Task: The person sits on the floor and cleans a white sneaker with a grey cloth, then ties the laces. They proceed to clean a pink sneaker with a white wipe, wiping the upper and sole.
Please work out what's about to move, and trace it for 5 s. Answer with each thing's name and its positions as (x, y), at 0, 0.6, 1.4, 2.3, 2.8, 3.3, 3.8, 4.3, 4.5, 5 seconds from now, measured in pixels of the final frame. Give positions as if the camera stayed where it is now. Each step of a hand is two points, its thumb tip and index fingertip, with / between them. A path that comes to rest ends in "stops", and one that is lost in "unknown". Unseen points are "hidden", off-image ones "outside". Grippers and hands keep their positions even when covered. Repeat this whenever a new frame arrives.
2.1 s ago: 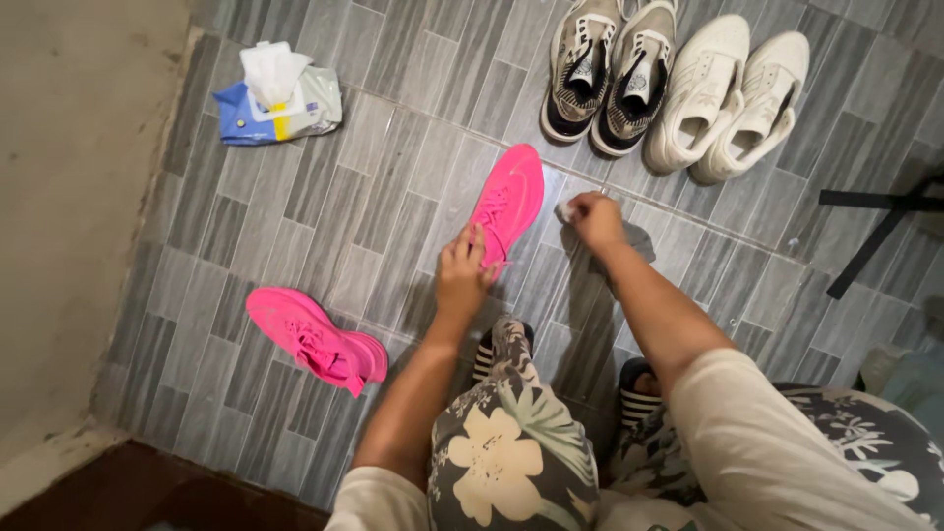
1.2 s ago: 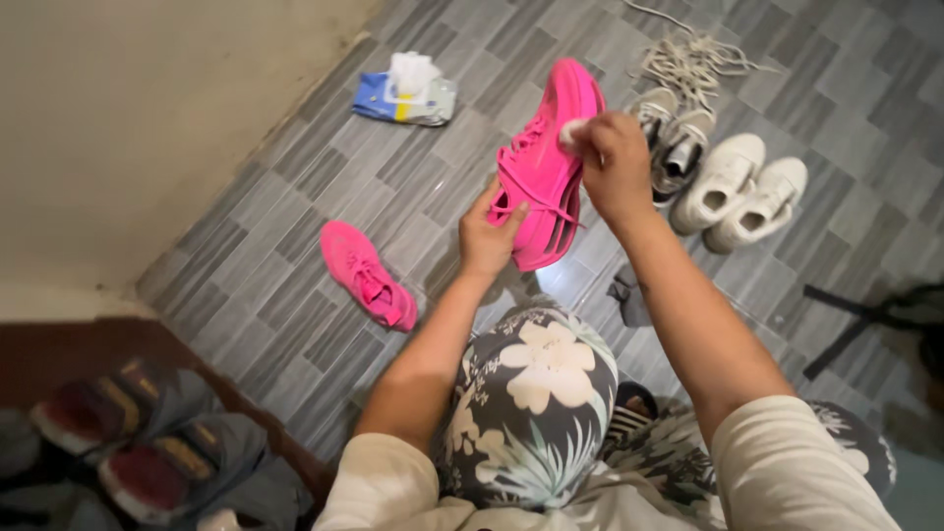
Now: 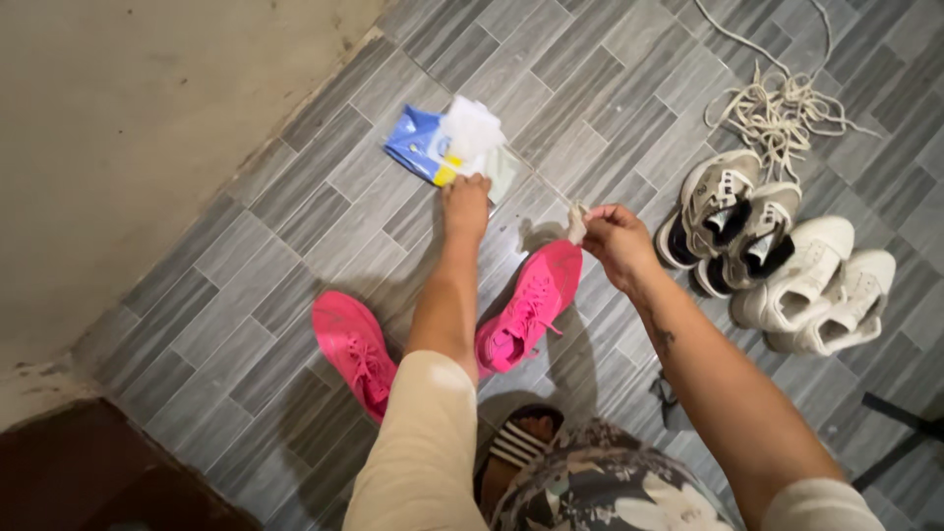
pink sneaker: (529, 307) (529, 307) (529, 307) outside outside outside outside outside outside outside
blue and white pack of wet wipes: (448, 152) (475, 227) (520, 214) stops
small dirty crumpled wipe: (577, 223) (648, 156) stops
white wet wipe: hidden hidden (639, 209) hidden outside outside outside outside outside outside
left hand: (483, 193)/(485, 187) (508, 224)/(500, 208) (594, 295)/(555, 235) outside outside outside outside outside outside outside
right hand: (587, 217)/(589, 212) (548, 250)/(543, 238) (650, 214)/(650, 196) unknown

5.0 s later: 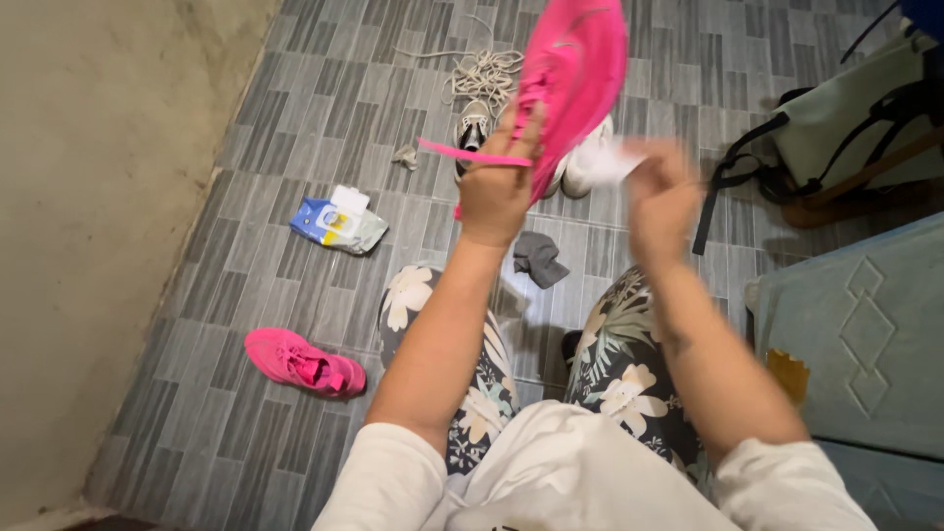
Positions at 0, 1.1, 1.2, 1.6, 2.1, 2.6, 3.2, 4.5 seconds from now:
pink sneaker: (565, 91) (537, 116) (540, 117) (581, 127) (542, 144) (534, 161) (564, 175) (600, 233)
white wet wipe: (605, 159) (668, 67) (635, 74) (679, 73) (648, 115) (585, 144) (634, 183) (568, 161)
left hand: (533, 147)/(542, 102) (558, 165)/(578, 143) (557, 164)/(573, 141) (540, 164)/(510, 111) (570, 198)/(584, 181) (571, 218)/(575, 216) (572, 226)/(580, 223) (575, 273)/(573, 266)
right hand: (635, 168)/(626, 156) (652, 138)/(634, 98) (628, 144)/(601, 104) (695, 113)/(695, 81) (657, 141)/(651, 106) (574, 191)/(554, 159) (655, 199)/(642, 182) (583, 169)/(578, 159)

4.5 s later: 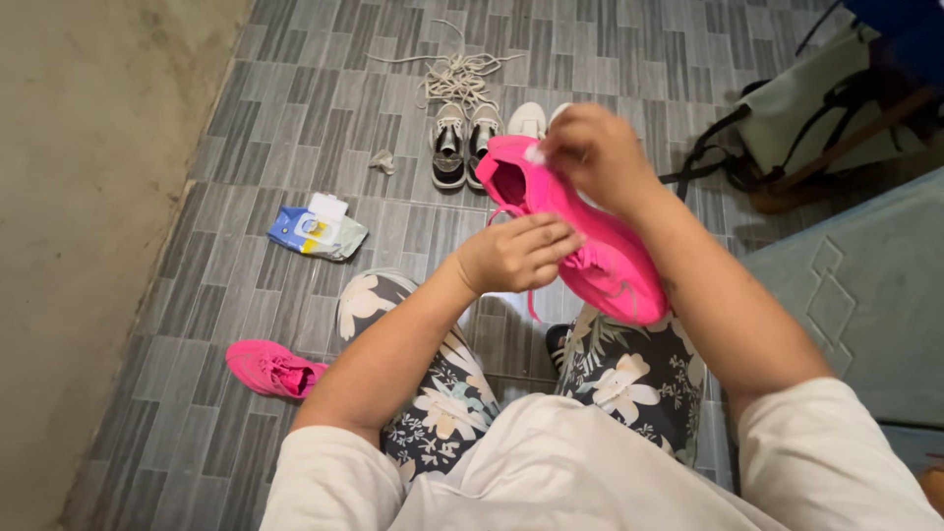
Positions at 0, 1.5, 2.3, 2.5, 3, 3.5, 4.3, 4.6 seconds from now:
pink sneaker: (572, 224) (549, 246) (549, 249) (553, 241) (553, 231) (555, 208) stops
white wet wipe: (537, 153) (551, 124) (547, 196) (554, 190) (567, 195) (567, 200) (567, 208) (592, 148)
left hand: (550, 265)/(548, 258) (556, 222)/(524, 166) (529, 184)/(531, 175) (535, 183)/(539, 188) (540, 184)/(542, 193) (530, 182)/(535, 190) (526, 171)/(528, 167) (535, 176)/(530, 151)
right hand: (553, 161)/(546, 150) (531, 121)/(546, 132) (549, 215)/(554, 209) (559, 201)/(563, 196) (566, 199)/(570, 195) (540, 252)/(547, 246) (575, 220)/(572, 211) (608, 166)/(598, 148)

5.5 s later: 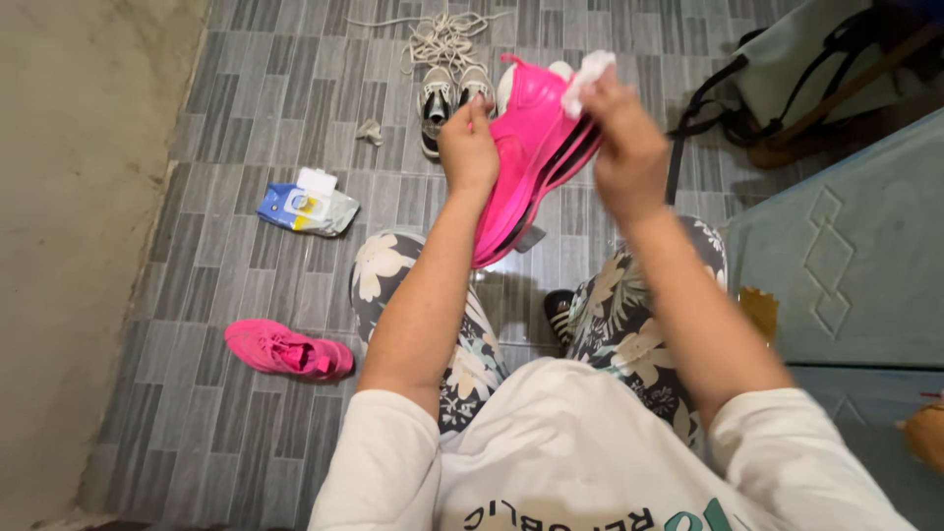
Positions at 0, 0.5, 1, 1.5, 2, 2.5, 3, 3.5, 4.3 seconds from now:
pink sneaker: (527, 155) (530, 150) (507, 157) (483, 232) (484, 185) (481, 186) stops
white wet wipe: (587, 81) (527, 175) (599, 144) (522, 148) (519, 203) (513, 181) (483, 177) (462, 161) (502, 210)
left hand: (479, 99)/(489, 103) (477, 105)/(484, 118) (450, 115)/(459, 126) (432, 213)/(443, 221) (449, 175)/(438, 172) (499, 215)/(463, 187) (509, 215)/(468, 177) (507, 213)/(467, 177) (507, 221)/(470, 182)
right hand: (604, 115)/(586, 92) (538, 217)/(508, 198) (628, 146)/(625, 132) (536, 162)/(533, 132) (530, 207)/(524, 194) (519, 187)/(515, 178) (488, 183)/(483, 176) (467, 157)/(461, 154) (517, 214)/(507, 211)

